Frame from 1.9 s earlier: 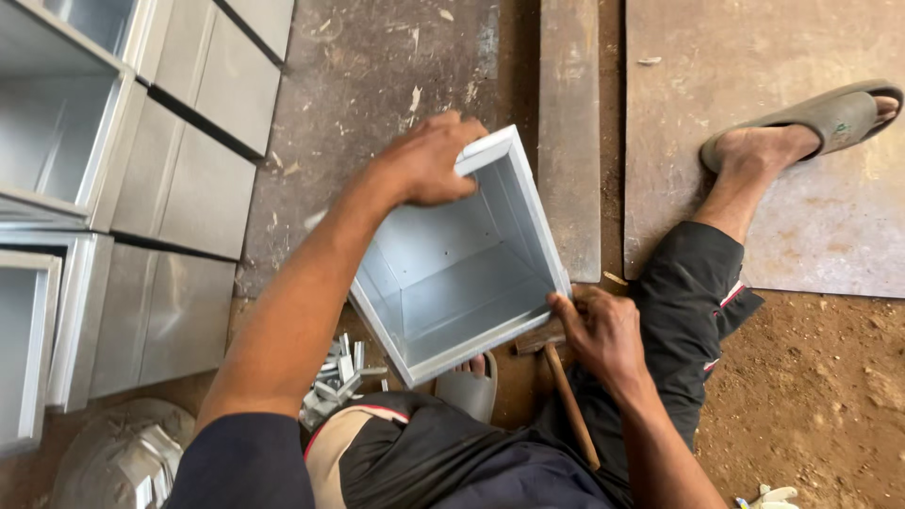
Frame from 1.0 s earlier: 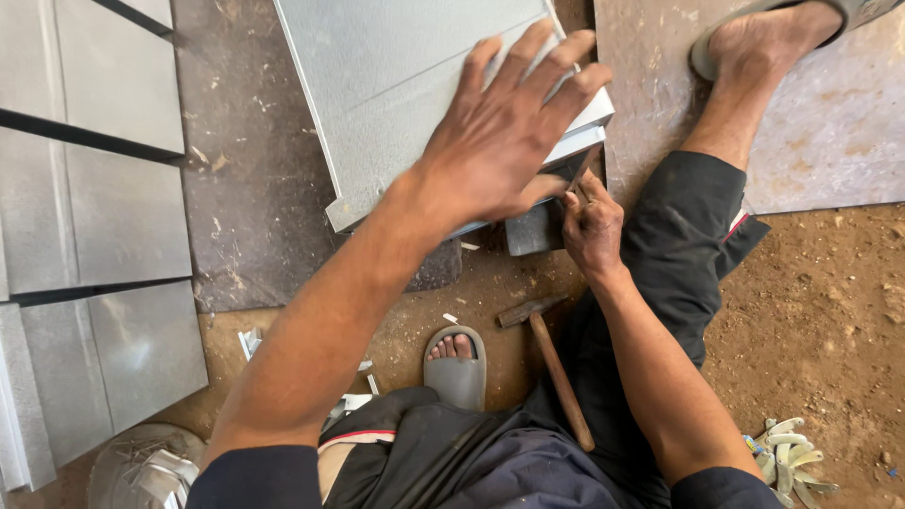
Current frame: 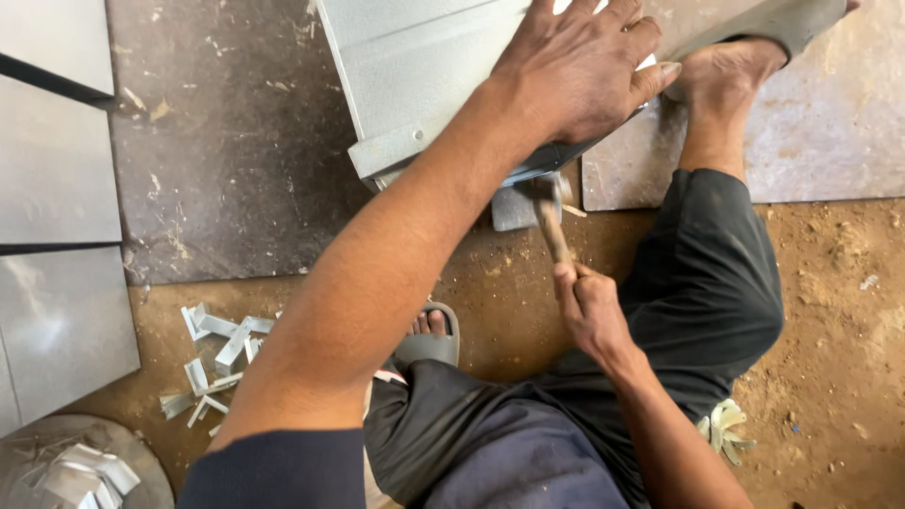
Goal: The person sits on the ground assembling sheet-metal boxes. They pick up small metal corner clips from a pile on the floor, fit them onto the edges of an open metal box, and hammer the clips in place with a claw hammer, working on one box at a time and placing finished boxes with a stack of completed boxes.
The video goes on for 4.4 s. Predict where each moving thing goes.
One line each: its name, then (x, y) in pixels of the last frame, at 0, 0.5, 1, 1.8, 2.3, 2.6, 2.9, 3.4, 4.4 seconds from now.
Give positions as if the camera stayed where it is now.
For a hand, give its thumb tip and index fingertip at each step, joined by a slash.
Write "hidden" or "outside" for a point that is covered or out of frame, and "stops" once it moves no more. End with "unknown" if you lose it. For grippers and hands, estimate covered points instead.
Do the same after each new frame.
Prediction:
open sheet-metal box: (460, 64) (462, 74) (454, 71) (459, 78) (458, 75) (460, 79) (460, 84) (456, 77) (469, 11)
wooden-handled hammer: (557, 243) (566, 214) (560, 214) (575, 214) (587, 218) (580, 227) (580, 227) (585, 221) (519, 320)
left hand: (666, 74)/(650, 39) (669, 74)/(649, 42) (666, 74)/(653, 42) (665, 71)/(647, 49) (667, 69)/(650, 42) (670, 70)/(648, 47) (677, 62)/(653, 33) (675, 61)/(647, 41) (623, 72)/(614, 52)
right hand: (560, 266)/(567, 295) (567, 230)/(571, 261) (557, 234)/(564, 256) (578, 227)/(580, 253) (591, 224)/(581, 252) (580, 233)/(578, 257) (579, 230)/(575, 250) (586, 227)/(580, 259) (544, 245)/(572, 252)

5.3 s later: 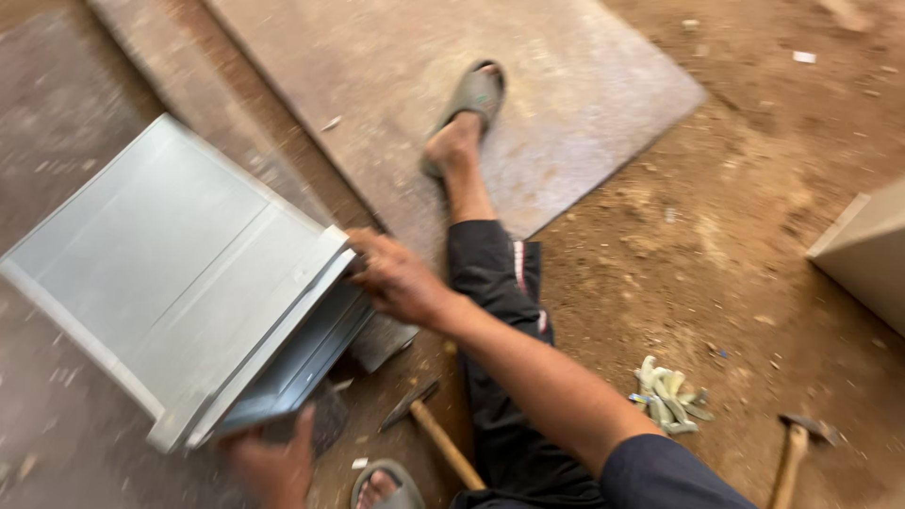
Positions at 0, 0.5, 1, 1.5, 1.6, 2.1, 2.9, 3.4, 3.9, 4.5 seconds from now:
open sheet-metal box: (184, 283) (305, 228) (362, 207) (347, 208) (346, 210) (354, 207) (344, 213) (356, 215) stops
wooden-handled hammer: (441, 441) (441, 441) (441, 441) (412, 417) (402, 420) (404, 404) (429, 330) (415, 323) stops
left hand: (303, 402)/(261, 407) (318, 309)/(287, 258) (388, 279)/(395, 188) (378, 266)/(386, 178) (377, 260)/(388, 178) (386, 240)/(397, 168) (387, 211)/(369, 171) (378, 203)/(374, 172) stops
right hand: (365, 285)/(343, 257) (443, 226)/(439, 213) (431, 406)/(442, 403) (395, 439)/(439, 436) (382, 439)/(423, 438) (390, 406)/(408, 419) (435, 343)/(450, 374) (413, 329)/(438, 350) (417, 333)/(441, 352) (422, 329)/(442, 348)

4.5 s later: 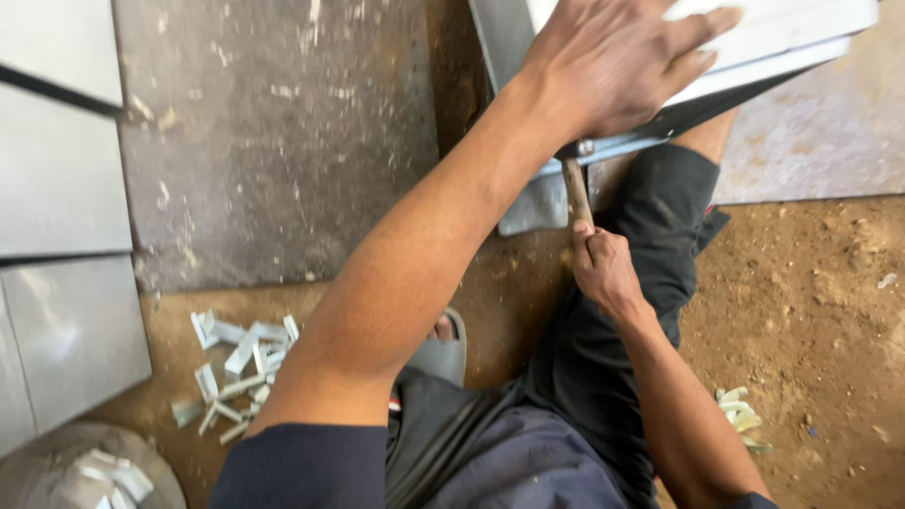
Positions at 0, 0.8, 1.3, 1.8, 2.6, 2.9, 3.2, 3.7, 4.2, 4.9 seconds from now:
open sheet-metal box: (665, 49) (660, 60) (657, 52) (661, 47) hidden hidden hidden (242, 130) stops
wooden-handled hammer: (581, 212) (601, 221) (600, 224) (589, 209) (523, 356) stops
curved brass-coloured metal clip: hidden hidden hidden hidden hidden hidden (722, 406) (713, 309) (543, 302) (586, 292)
left hand: (705, 53)/(725, 10) (702, 48)/(722, 3) (707, 53)/(725, 12) (714, 39)/outside unknown
right hand: (585, 222)/(587, 252) (588, 226)/(585, 255) (592, 229)/(588, 256) (590, 226)/(587, 258) (560, 336)/(570, 332) (747, 413)/(756, 409) (716, 411)/(736, 407) (738, 349)/(736, 350) (597, 306)/(605, 284) (618, 290)/(584, 329)

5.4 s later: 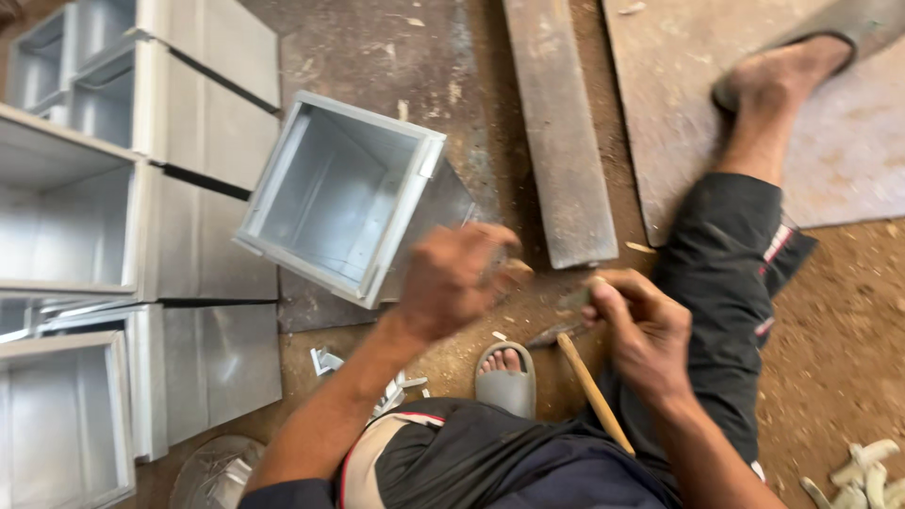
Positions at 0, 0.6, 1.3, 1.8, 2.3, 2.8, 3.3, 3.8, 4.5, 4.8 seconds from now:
open sheet-metal box: (356, 201) (356, 201) (481, 253) (460, 268) (437, 269) (432, 274) stops
curved brass-coloured metal clip: (577, 297) (521, 284) (572, 305) (551, 301) (534, 289) (575, 209) (569, 205) stops
left hand: (514, 272)/(501, 249) (497, 331)/(491, 300) (517, 203)/(507, 172) (513, 203)/(521, 155) (499, 195)/(511, 152) (529, 192)/(549, 141) (527, 200)/(549, 149) (521, 206)/(542, 158) (522, 207)/(543, 158) (527, 208)/(551, 160)
right hand: (602, 288)/(592, 288) (545, 281)/(535, 279) (588, 309)/(576, 305) (563, 300)/(553, 297) (544, 290)/(534, 291) (581, 212)/(584, 214) (571, 213)/(575, 213) (571, 215)/(576, 219) (567, 212)/(573, 213) (567, 213)/(572, 206)

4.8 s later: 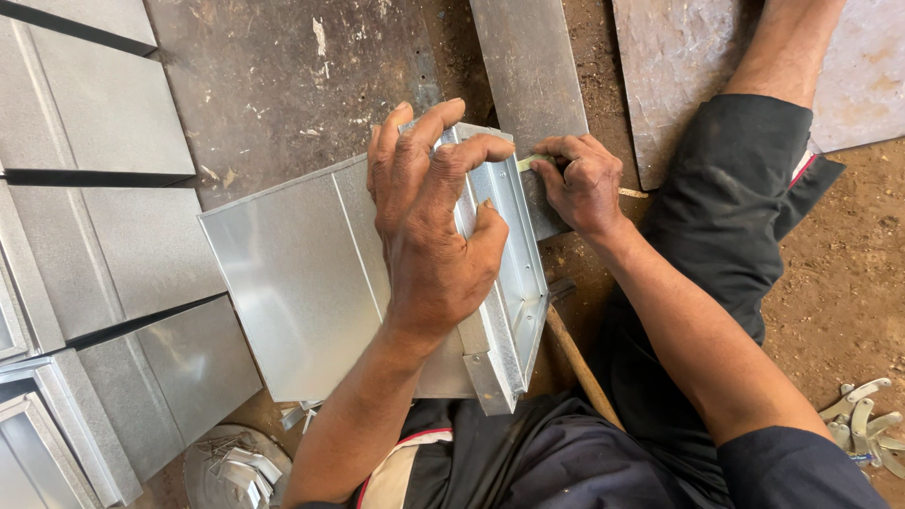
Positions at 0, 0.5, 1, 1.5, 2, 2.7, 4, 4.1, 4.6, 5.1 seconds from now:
open sheet-metal box: (379, 271) (375, 273) (376, 276) (371, 284) (377, 283) (381, 284) (393, 283) (394, 284) (404, 286) (401, 280)
wooden-handled hammer: (575, 358) (575, 358) (601, 347) (573, 220) (559, 205) (553, 198) (553, 189) (547, 199) (553, 196) (559, 195)
left hand: (474, 206)/(497, 144) (493, 185)/(514, 116) (474, 145)/(493, 95) (496, 136)/(475, 70) (502, 138)/(477, 73) (504, 132)/(473, 70) (516, 129)/(506, 92) stops
right hand: (534, 162)/(540, 154) (545, 164)/(558, 148) (577, 343)/(592, 350) (589, 233)/(609, 254) (582, 225)/(606, 243) (579, 232)/(596, 239) (573, 210)/(612, 224) (565, 208)/(606, 219) (578, 221)/(595, 216) (584, 229)/(608, 238)

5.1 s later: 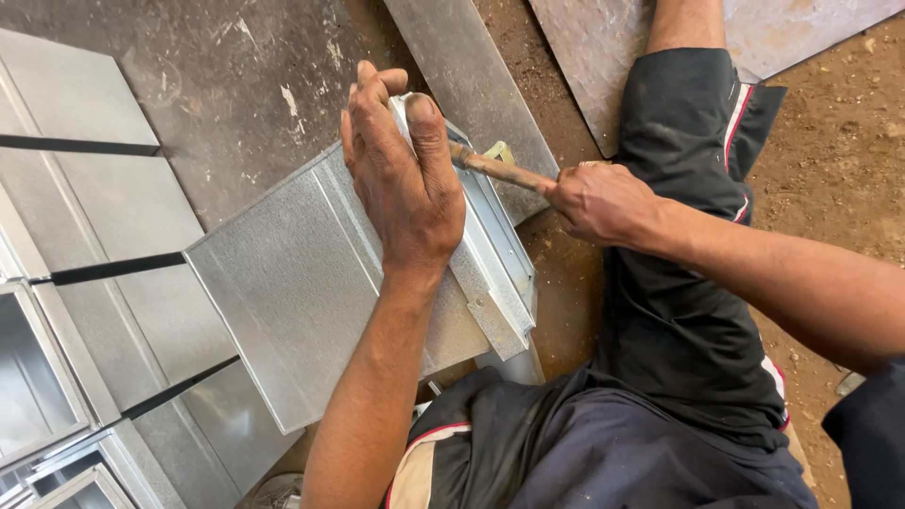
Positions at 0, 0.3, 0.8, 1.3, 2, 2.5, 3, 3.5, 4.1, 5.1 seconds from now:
left hand: (423, 112)/(413, 88) (424, 113)/(413, 87) (425, 106)/(407, 83) (415, 101)/(397, 77) (420, 104)/(404, 89) (422, 110)/(393, 79) (420, 106)/(387, 68) (420, 105)/(388, 68) (424, 104)/(389, 69) (427, 106)/(401, 80)
right hand: (549, 202)/(575, 206) (553, 214)/(561, 204) (553, 205)/(569, 203) (542, 196)/(563, 194) (547, 198)/(567, 203) (555, 234)/(547, 209) (553, 198)/(565, 195) (550, 196)/(575, 204) (548, 194)/(579, 204) (556, 204)/(570, 205)

